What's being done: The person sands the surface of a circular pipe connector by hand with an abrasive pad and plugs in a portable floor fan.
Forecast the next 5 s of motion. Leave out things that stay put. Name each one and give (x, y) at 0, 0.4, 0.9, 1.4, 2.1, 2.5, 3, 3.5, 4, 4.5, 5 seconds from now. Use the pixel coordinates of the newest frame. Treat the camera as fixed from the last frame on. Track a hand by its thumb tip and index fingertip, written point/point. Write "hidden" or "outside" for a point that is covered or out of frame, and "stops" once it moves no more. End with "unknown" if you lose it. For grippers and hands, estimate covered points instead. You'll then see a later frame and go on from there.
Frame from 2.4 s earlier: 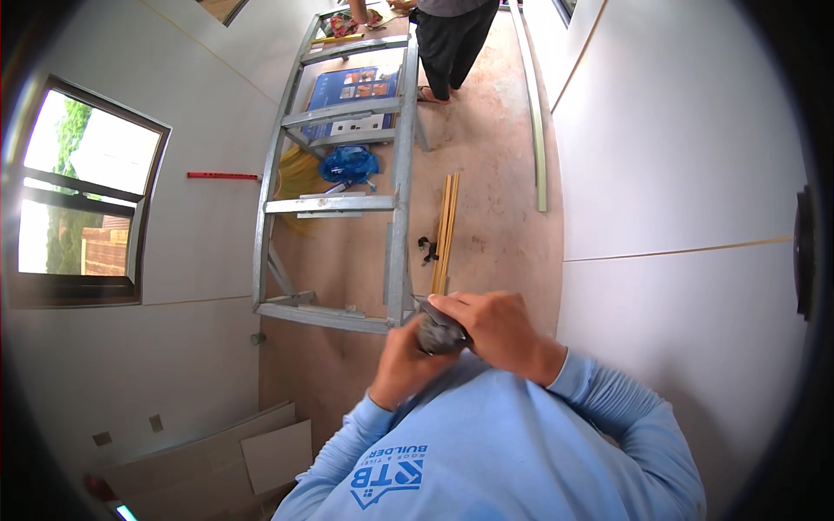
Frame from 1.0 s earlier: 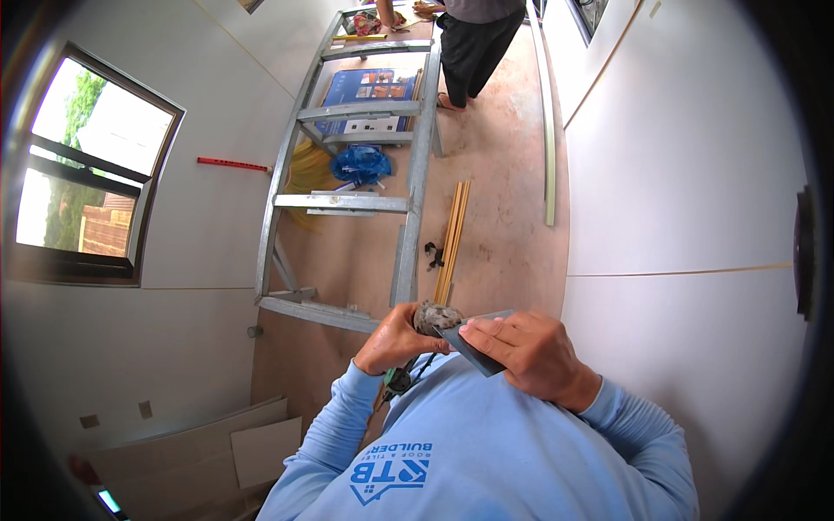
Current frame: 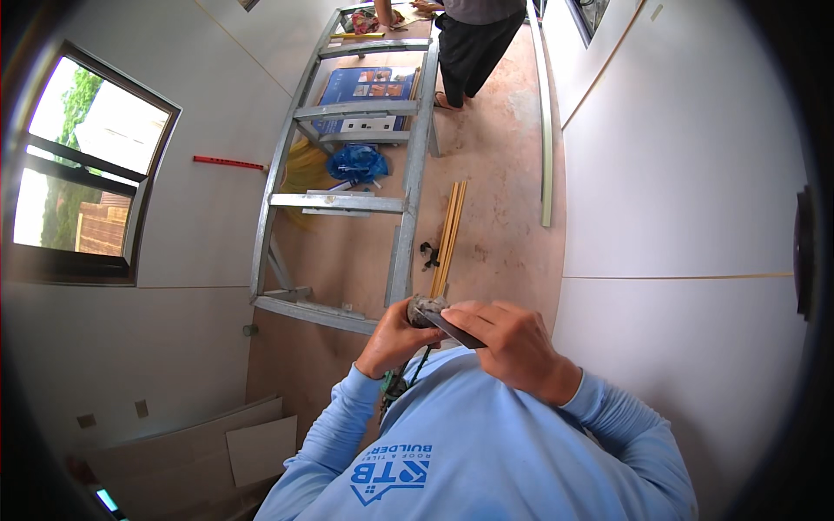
green caulking gun with crusted round end: (424, 314) (437, 315) (440, 297) (444, 291) (424, 315) (410, 304) (392, 293) (415, 249) (482, 175) (507, 149) (499, 136)
dark flat rectangular scraper: (456, 328) (480, 333) (482, 329) (478, 334) (473, 341) (440, 327) (424, 303) (450, 235) (539, 152) (552, 133) (553, 117)
left hand: (449, 329)/(439, 316) (458, 338)/(456, 320) (468, 320)/(468, 305) (464, 305)/(462, 286) (449, 328)/(436, 312) (430, 314)/(418, 301) (413, 300)/(399, 290) (435, 253)/(418, 249) (507, 181)/(486, 174) (530, 151)/(508, 146) (521, 141)/(507, 138)
right hand: (484, 338)/(452, 311) (491, 340)/(460, 317) (467, 366)/(457, 312) (478, 309)/(457, 293) (491, 343)/(451, 324) (465, 338)/(428, 305) (432, 315)/(405, 282) (459, 242)/(437, 223) (559, 158)/(527, 141) (567, 139)/(543, 118) (570, 126)/(544, 107)

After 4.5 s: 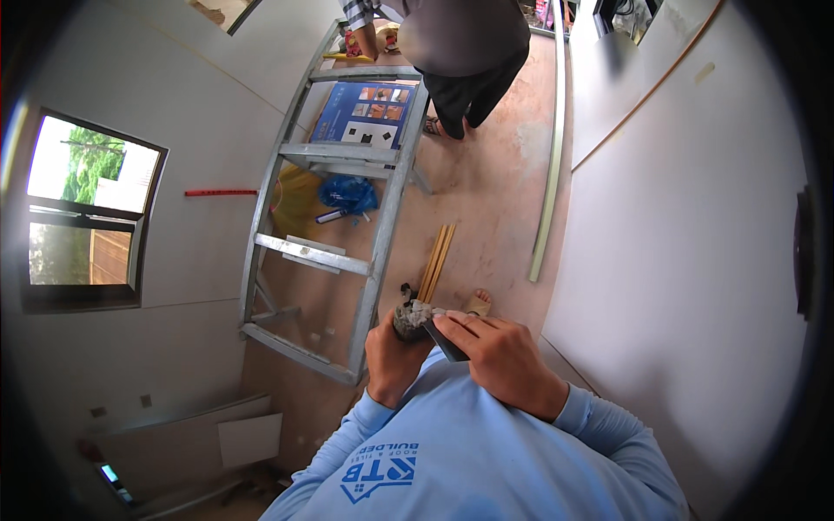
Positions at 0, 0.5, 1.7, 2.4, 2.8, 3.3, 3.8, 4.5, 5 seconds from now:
green caulking gun with crusted round end: (412, 322) (403, 310) (390, 303) (411, 307) (407, 300) (381, 264) (375, 246) (377, 236) (373, 236)
dark flat rectangular scraper: (447, 340) (453, 323) (437, 293) (408, 271) (409, 262) (377, 236) (379, 216) (379, 192) (393, 182)
whitish lump of dried sealant: hidden hidden hidden hidden hidden hidden (388, 240) (385, 214) (394, 204)
left hand: (437, 328)/(418, 314) (427, 319)/(416, 308) (384, 279)/(400, 296) (392, 284)/(416, 300) (376, 284)/(415, 291) (366, 244)/(392, 264) (381, 252)/(386, 248) (384, 245)/(375, 247) (380, 246)/(372, 249)
right hand: (466, 346)/(443, 318) (475, 333)/(445, 308) (454, 301)/(424, 279) (417, 306)/(417, 283) (410, 300)/(413, 276) (396, 265)/(400, 254) (397, 239)/(400, 229) (399, 203)/(398, 196) (409, 181)/(410, 175)

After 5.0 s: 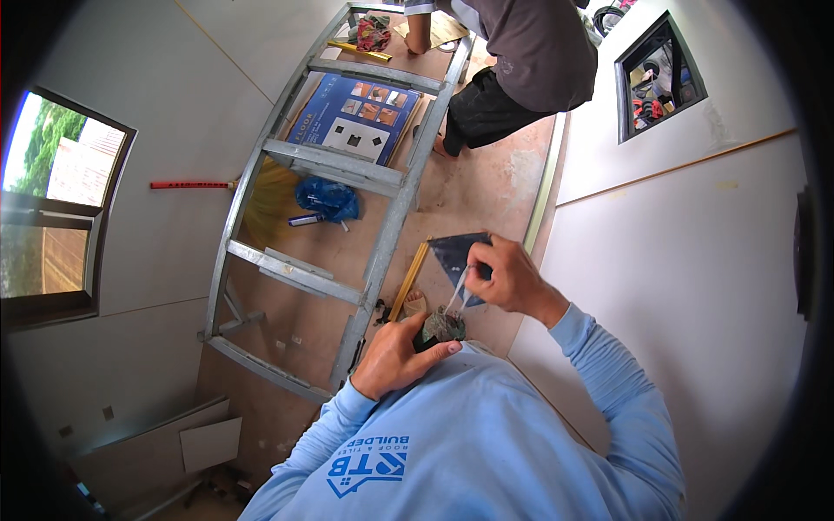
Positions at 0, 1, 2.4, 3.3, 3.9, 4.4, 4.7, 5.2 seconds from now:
green caulking gun with crusted round end: (442, 331) (417, 289) (553, 127) (527, 44) (523, 36) (531, 45) (534, 49) (537, 51)
dark flat rectangular scraper: (459, 263) (468, 282) (576, 127) (579, 46) (557, 39) (565, 40) (561, 42) (566, 49)
whitish lump of dried sealant: (459, 289) (472, 275) hidden hidden hidden hidden hidden hidden
left hand: (460, 352)/(431, 337) (441, 307)/(435, 294) (572, 143)/(562, 134) (549, 56)/(532, 43) (548, 40)/(533, 44) (551, 57)/(541, 43) (553, 60)/(545, 50) (555, 60)/(543, 54)
right hand: (477, 266)/(481, 261) (481, 274)/(473, 274) (613, 65)/(596, 65) (584, 55)/(569, 34) (573, 54)/(553, 29) (580, 54)/(563, 32) (575, 56)/(559, 33) (573, 61)/(559, 38)

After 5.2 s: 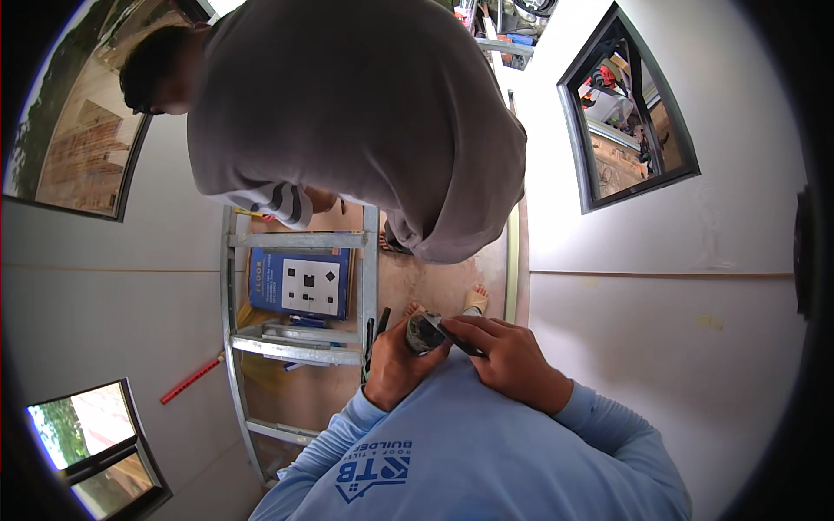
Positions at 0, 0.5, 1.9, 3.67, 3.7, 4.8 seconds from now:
green caulking gun with crusted round end: (424, 333) (445, 354) (465, 405) (501, 440) (503, 441) (457, 491)
dark flat rectangular scraper: (459, 339) (479, 355) (522, 412) (521, 415) (518, 415) (480, 483)
left hand: (449, 346)/(434, 325) (469, 366)/(454, 342) (490, 412)/(474, 392) (527, 445)/(501, 433) (528, 446)/(502, 433) (482, 498)/(462, 481)
right hand: (470, 357)/(447, 323) (480, 367)/(454, 333) (523, 421)/(499, 406) (541, 422)/(528, 422) (539, 424)/(526, 424) (475, 482)/(475, 477)

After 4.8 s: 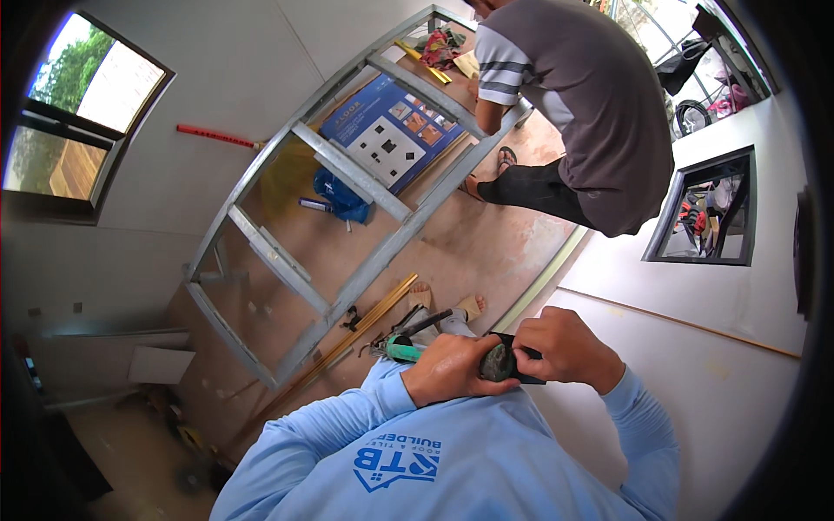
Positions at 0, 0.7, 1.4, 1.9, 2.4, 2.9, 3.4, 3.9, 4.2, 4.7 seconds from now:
green caulking gun with crusted round end: (485, 361) (450, 311) (496, 246) (500, 240) (492, 242) (480, 280) (493, 329) (495, 323) (504, 309) (483, 305)
dark flat rectangular scraper: (524, 359) (536, 310) (545, 281) (552, 272) (545, 270) (578, 314) (576, 345) (555, 353) (549, 345) (533, 342)
left hand: (513, 384)/(498, 351) (473, 334)/(460, 307) (513, 267)/(504, 246) (525, 260)/(513, 236) (517, 259)/(505, 241) (504, 305)/(489, 277) (506, 326)/(493, 319) (482, 271)/(495, 321) (506, 339)/(504, 294) (488, 335)/(488, 310)
right hand: (521, 354)/(524, 347) (557, 316)/(556, 318) (555, 344)/(555, 348) (743, 206)/(735, 201) (565, 288)/(540, 278) (592, 310)/(587, 292) (574, 350)/(577, 331) (548, 374)/(555, 345) (532, 368)/(534, 337) (524, 368)/(512, 335)

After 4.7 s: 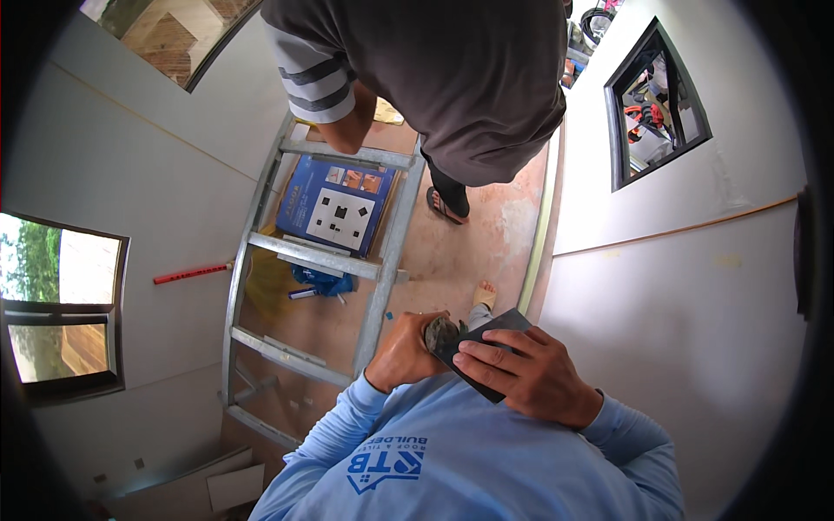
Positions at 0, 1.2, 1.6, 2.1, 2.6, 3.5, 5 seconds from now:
dark flat rectangular scraper: (487, 354) (467, 364) (490, 374) (482, 374) (473, 361) (475, 358) (495, 345)
left hand: (458, 360)/(448, 338) (465, 354)/(456, 335) (465, 357)/(453, 340) (466, 378)/(463, 349) (474, 361)/(467, 333) (478, 356)/(466, 327) (471, 345)/(461, 333)
right hand: (492, 379)/(460, 359) (467, 376)/(449, 351) (487, 391)/(466, 368) (483, 392)/(462, 368) (476, 375)/(461, 346) (477, 374)/(457, 344) (491, 373)/(475, 340)

